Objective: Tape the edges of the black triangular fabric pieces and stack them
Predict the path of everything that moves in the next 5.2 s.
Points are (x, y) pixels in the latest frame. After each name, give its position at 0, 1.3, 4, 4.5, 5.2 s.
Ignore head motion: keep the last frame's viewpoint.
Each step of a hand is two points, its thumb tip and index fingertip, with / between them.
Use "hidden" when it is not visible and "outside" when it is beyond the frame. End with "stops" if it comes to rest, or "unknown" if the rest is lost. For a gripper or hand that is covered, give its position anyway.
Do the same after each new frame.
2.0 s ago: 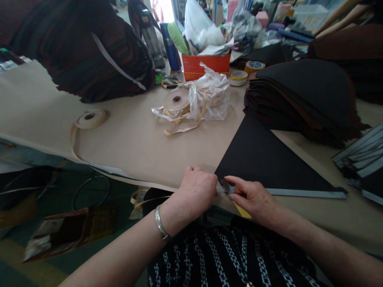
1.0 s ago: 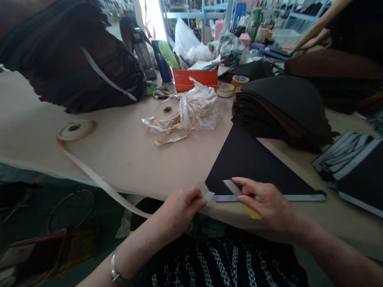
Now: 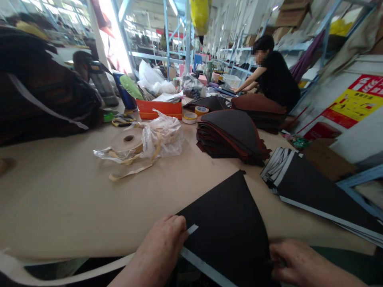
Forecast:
yellow-handled knife: hidden (244, 164) (245, 169) (200, 216) (191, 214)
long strip of beige tape: (78, 275) (207, 199) (101, 285) outside (129, 254)
left hand: (184, 231)/(180, 241) (183, 222)/(175, 237) unknown
right hand: (282, 270)/(282, 268) (244, 172)/(247, 174) (243, 171)/(245, 169) (198, 212)/(192, 217) (189, 220)/(191, 222)

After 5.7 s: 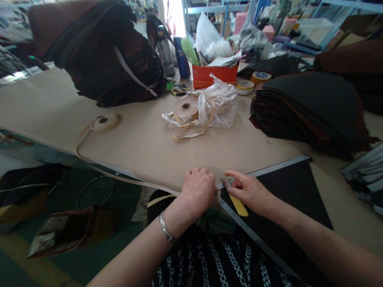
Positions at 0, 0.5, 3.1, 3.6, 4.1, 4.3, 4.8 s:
black triangular fabric piece: (287, 203) (291, 206) hidden hidden hidden outside outside
black triangular fabric piece: (314, 100) (314, 100) hidden hidden (242, 167) (251, 169) (252, 160)
yellow-handled knife: (235, 200) (234, 207) hidden hidden hidden (295, 218) (332, 206)
long strip of beige tape: (147, 184) (146, 185) hidden hidden (126, 191) (136, 187) (161, 180)
left hand: (214, 186)/(211, 188) (221, 190)/(220, 196) unknown

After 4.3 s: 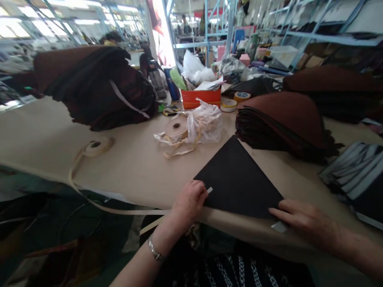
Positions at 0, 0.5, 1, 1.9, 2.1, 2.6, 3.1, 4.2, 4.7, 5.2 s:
yellow-handled knife: (284, 227) (311, 212) (263, 202) (322, 207) (321, 208) (313, 204) (292, 192) hidden hidden (218, 211)
long strip of beige tape: (126, 212) (150, 203) (171, 206) (255, 203) (254, 203) (257, 204) (248, 203) (182, 201) (180, 200) (161, 199)
left hand: (204, 191)/(203, 197) (236, 211)/(231, 218) (250, 222)/(244, 229) (234, 199)/(220, 205) (230, 199)/(218, 206) (231, 200)/(220, 207) (229, 201)/(219, 208) (125, 188)/(121, 197) (114, 191)/(109, 194) (112, 192)/(110, 193)
right hand: (287, 212)/(269, 212) (286, 208)/(275, 191) (253, 217)/(256, 217) (311, 210)/(310, 214) (311, 210)/(312, 216) (309, 209)/(316, 212) (281, 199)/(285, 203) unknown

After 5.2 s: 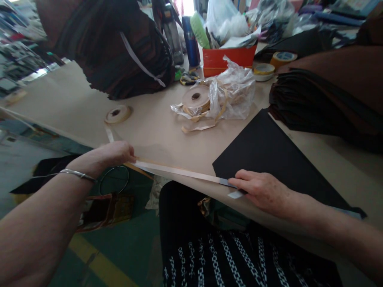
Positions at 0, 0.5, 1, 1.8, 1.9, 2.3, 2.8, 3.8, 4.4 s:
black triangular fabric piece: (272, 158) (272, 158) (272, 158) (272, 158) (272, 158) (272, 158) (272, 158) (287, 175) (310, 166)
yellow-handled knife: (241, 193) (235, 193) (235, 178) (228, 196) (228, 198) (227, 197) (231, 196) outside (301, 190)
long strip of beige tape: (180, 172) (171, 168) (144, 158) (136, 160) (135, 160) (145, 158) (142, 170) (185, 159) (183, 164)
left hand: (133, 160)/(131, 160) (132, 153)/(126, 154) (210, 184)/(208, 180) (211, 184)/(205, 184) (210, 182)/(205, 185) (214, 176)/(207, 188) (212, 185)/(205, 195) (255, 195)/(249, 205) (278, 207)/(268, 216)
right hand: (245, 189)/(230, 186) (233, 192)/(219, 184) (234, 180)/(236, 187) (223, 185)/(216, 175) (224, 185)/(216, 176) (223, 184)/(217, 177) (226, 186)/(219, 169) outside (283, 203)/(285, 205)

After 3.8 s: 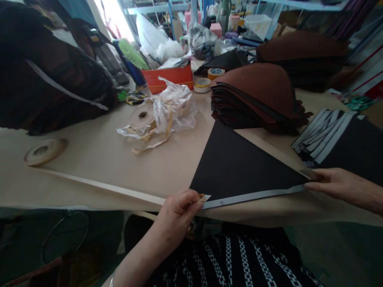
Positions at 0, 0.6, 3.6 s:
black triangular fabric piece: (239, 169) (236, 161) (236, 161)
yellow-handled knife: (314, 175) (234, 184) (248, 130)
long strip of beige tape: (120, 191) (120, 197) (203, 237)
left hand: (202, 201)/(200, 212) (218, 206)/(215, 217) unknown
right hand: (302, 184)/(300, 184) (223, 201)/(227, 201) (246, 136)/(249, 137)

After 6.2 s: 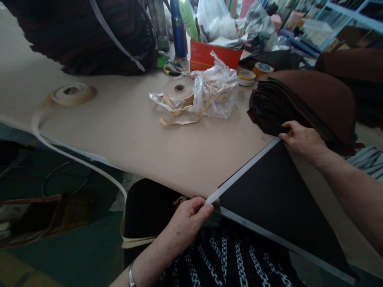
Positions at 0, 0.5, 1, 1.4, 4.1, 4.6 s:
black triangular fabric piece: (278, 203) (276, 189) stops
yellow-handled knife: (287, 128) (230, 181) (234, 174) (233, 208) (332, 120) (369, 104)
brown triangular fabric piece: (317, 97) (317, 97) (317, 97) (317, 97) (358, 73) (358, 58)
right hand: (281, 136)/(282, 130) (226, 186)/(227, 188) (231, 180)/(232, 185) (228, 201)/(221, 188) (325, 126)/(331, 112) (370, 101)/(356, 105)

